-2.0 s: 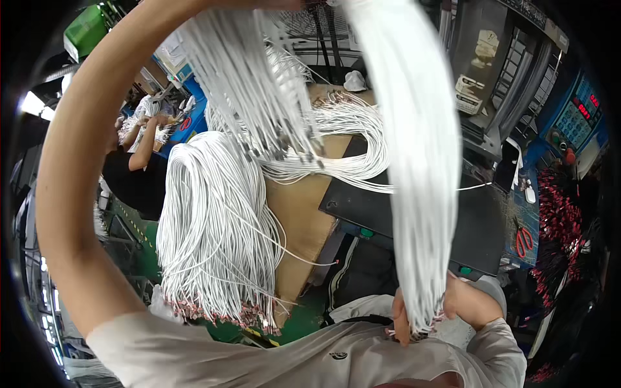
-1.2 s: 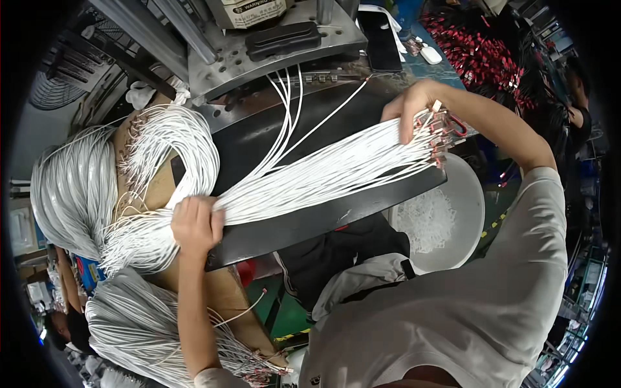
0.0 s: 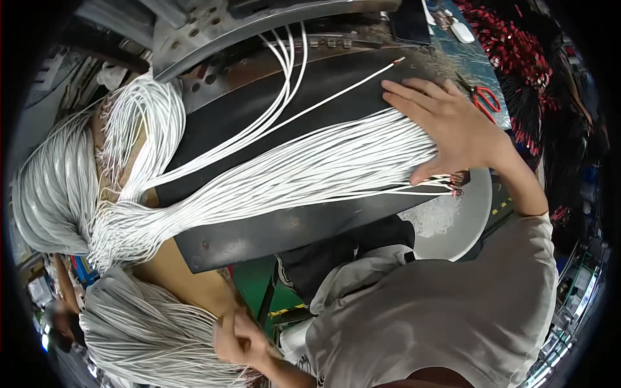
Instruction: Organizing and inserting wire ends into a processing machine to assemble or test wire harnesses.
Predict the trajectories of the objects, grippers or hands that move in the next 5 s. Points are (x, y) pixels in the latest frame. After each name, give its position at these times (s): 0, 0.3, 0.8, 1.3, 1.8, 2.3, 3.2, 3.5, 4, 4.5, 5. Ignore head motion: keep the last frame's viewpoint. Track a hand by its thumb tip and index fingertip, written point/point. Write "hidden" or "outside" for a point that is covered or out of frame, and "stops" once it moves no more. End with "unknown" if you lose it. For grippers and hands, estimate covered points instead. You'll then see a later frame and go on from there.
large bundle of white cables: (286, 177) (330, 170) stops
metal connector jig bar: (328, 44) (328, 44) (328, 44) (328, 44) (328, 44) (328, 44) (338, 46) (346, 41) (342, 63) (346, 72) (356, 69)
set of four white cables: (272, 114) (272, 114) (272, 114) (272, 114) (272, 114) (272, 114) (272, 114) (272, 114) (272, 114) (272, 114) (284, 98)
set of four white cables: hidden hidden hidden (338, 105) (384, 105) (366, 192) (369, 178) (366, 177) (364, 182) (368, 184) (378, 154)
left hand: (230, 312)/(225, 304) (316, 99)/(316, 83) (314, 114)/(305, 114) (311, 103)/(302, 102) (339, 96)/(343, 110) (387, 81)/(390, 92) (366, 99)/(364, 100) (358, 98)/(358, 98) (359, 95)/(359, 101) (346, 81)/(360, 113) (312, 37)/(287, 24)
right hand: (420, 173)/(393, 95) (414, 113)/(398, 73) (366, 75)/(370, 80) (353, 86)/(372, 90) (429, 70)/(426, 76) (347, 47)/(338, 53) (359, 54)/(355, 71) (364, 51)/(358, 65) (361, 90)/(351, 74) (364, 96)/(355, 74) (323, 3)/outside

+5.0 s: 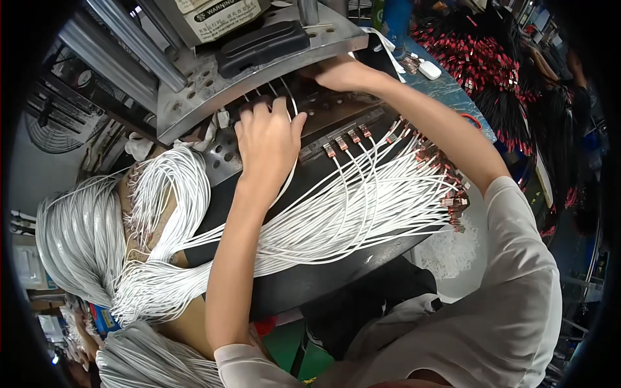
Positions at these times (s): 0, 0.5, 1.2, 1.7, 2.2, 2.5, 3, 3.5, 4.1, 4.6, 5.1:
metal connector jig bar: (340, 135) (340, 135) (343, 130) (286, 85) (273, 80) (267, 77) (257, 74) hidden hidden hidden hidden
set of four white cables: (286, 170) (256, 191) hidden hidden hidden hidden hidden hidden hidden hidden hidden
set of four white cables: (359, 204) (359, 204) (359, 204) (306, 124) (291, 172) (285, 183) (241, 191) stops
set of four white cables: hidden hidden hidden hidden hidden hidden hidden hidden (351, 167) (343, 167) (338, 160)
left hand: (300, 115)/(279, 106) (272, 184)/(266, 195) (341, 204)/(326, 179) (344, 130)/(321, 138) (293, 99)/(282, 111) (290, 122)/(269, 115) (288, 315)/(297, 307) (278, 313)/(282, 304) (298, 177)/(304, 156) (309, 191)/(300, 175) (309, 169)/(298, 172)
right hand: (305, 81)/(299, 73) (308, 74)/(307, 66) (390, 123)/(383, 113) (308, 73)/(300, 67) (293, 62)/(288, 50) (299, 92)/(291, 78) (438, 243)/(413, 241) (426, 238)/(399, 238) (383, 140)/(381, 135) (398, 124)/(400, 115) (384, 150)/(372, 136)

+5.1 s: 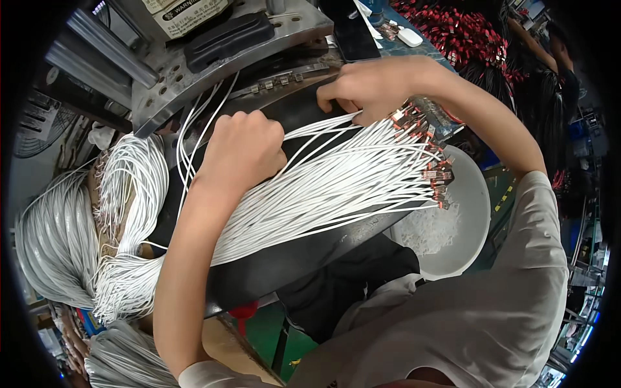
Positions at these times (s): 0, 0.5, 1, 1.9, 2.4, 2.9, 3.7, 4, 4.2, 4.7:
metal connector jig bar: (281, 81) (281, 81) (281, 81) (293, 101) (283, 93) (276, 104) (289, 107) (291, 110) (301, 104) (301, 104)
set of four white cables: (186, 155) (186, 155) (186, 155) (186, 155) (186, 155) (186, 155) (186, 155) (186, 155) (186, 155) (198, 140)
set of four white cables: (306, 130) (297, 102) (390, 111) (315, 213) (321, 214) (327, 208) (332, 215) (339, 204) (337, 182) (337, 182)
left hand: (273, 141)/(260, 145) (251, 124)/(266, 133) (394, 122)/(396, 137) (305, 138)/(305, 132) (317, 141)/(311, 140) (304, 128)/(304, 141) (307, 144)/(307, 149) (299, 136)/(294, 141) (271, 110)/(265, 100) (249, 75)/(243, 77)
right hand: (359, 118)/(344, 103) (375, 101)/(381, 100) (410, 91)/(405, 92) (309, 108)/(311, 91) (301, 94)/(299, 105) (299, 118)/(297, 114) (311, 128)/(305, 109) (313, 116)/(303, 100) (291, 86)/(279, 69) (253, 28)/(249, 17)

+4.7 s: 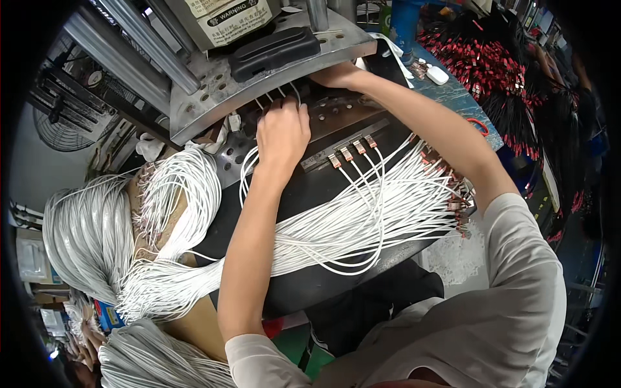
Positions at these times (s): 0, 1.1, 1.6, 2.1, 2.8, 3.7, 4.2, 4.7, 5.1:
metal connector jig bar: (344, 144) (329, 153) hidden hidden hidden hidden hidden hidden hidden
set of four white cables: (249, 165) (209, 224) hidden hidden hidden hidden hidden hidden hidden
set of four white cables: (374, 209) (374, 239) (317, 173) (309, 182) (273, 149) stops
left hand: (299, 111)/(293, 112) (396, 184)/(363, 176) (310, 111)/(296, 121) (312, 136)/(291, 125) (292, 310)/(297, 302) (356, 200)/(353, 180) (306, 217)/(301, 203) (276, 185)/(267, 172) (293, 195)/(285, 187)
right hand: (300, 66)/(295, 54) (361, 134)/(354, 131) (304, 65)/(297, 56) (324, 114)/(311, 97) (437, 244)/(413, 245) (381, 286)/(387, 253) (387, 294)/(387, 267) (379, 165)/(364, 150) (382, 164)/(364, 147)

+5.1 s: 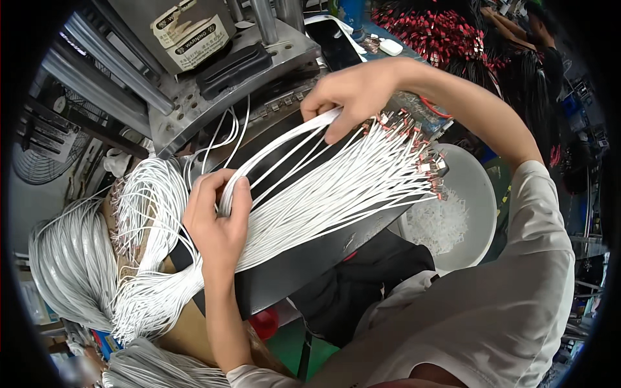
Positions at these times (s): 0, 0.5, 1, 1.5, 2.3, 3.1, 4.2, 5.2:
metal connector jig bar: (279, 105) (279, 105) (279, 105) (279, 105) (282, 109) (285, 116) (289, 132) (308, 120)
set of four white cables: (223, 141) (223, 141) (223, 141) (223, 141) (223, 141) (223, 141) (223, 141) (198, 160)
set of four white cables: (267, 150) (251, 127) (304, 133) (362, 183) (331, 225) (336, 224) (345, 224) (348, 183)
left hand: (254, 181)/(245, 174) (218, 177)/(213, 175) (260, 166)/(271, 170) (385, 113)/(391, 114) (319, 157)/(313, 151) (320, 156)/(313, 156) (324, 149)/(320, 159) (263, 96)/(245, 90)
right hand: (341, 136)/(321, 123) (335, 137)/(320, 122) (390, 93)/(380, 97) (341, 59)/(317, 98) (303, 111)/(309, 123) (310, 118)/(306, 126) (317, 144)/(305, 128) (252, 57)/(245, 48)

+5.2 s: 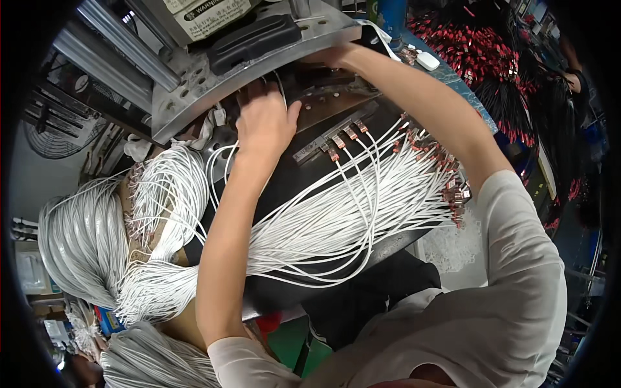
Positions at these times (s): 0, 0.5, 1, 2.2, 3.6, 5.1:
metal connector jig bar: hidden (305, 100) (322, 108) stops
set of four white cables: (221, 160) (230, 192) (194, 222) hidden hidden hidden
set of four white cables: (369, 199) (369, 199) (365, 196) (298, 175) (301, 161) (298, 158)
translucent plastic sprue: hidden (312, 98) (420, 114) hidden hidden hidden
left hand: (293, 100)/(275, 91) (199, 192)/(200, 199) (333, 169)/(322, 178) (299, 109)/(282, 119) (237, 113)/(229, 92) (293, 198)/(287, 166)
right hand: (284, 57)/(277, 47) (341, 81)/(339, 70) (411, 121)/(401, 113) (285, 50)/(279, 42) (250, 105)/(258, 93) (356, 155)/(330, 135)

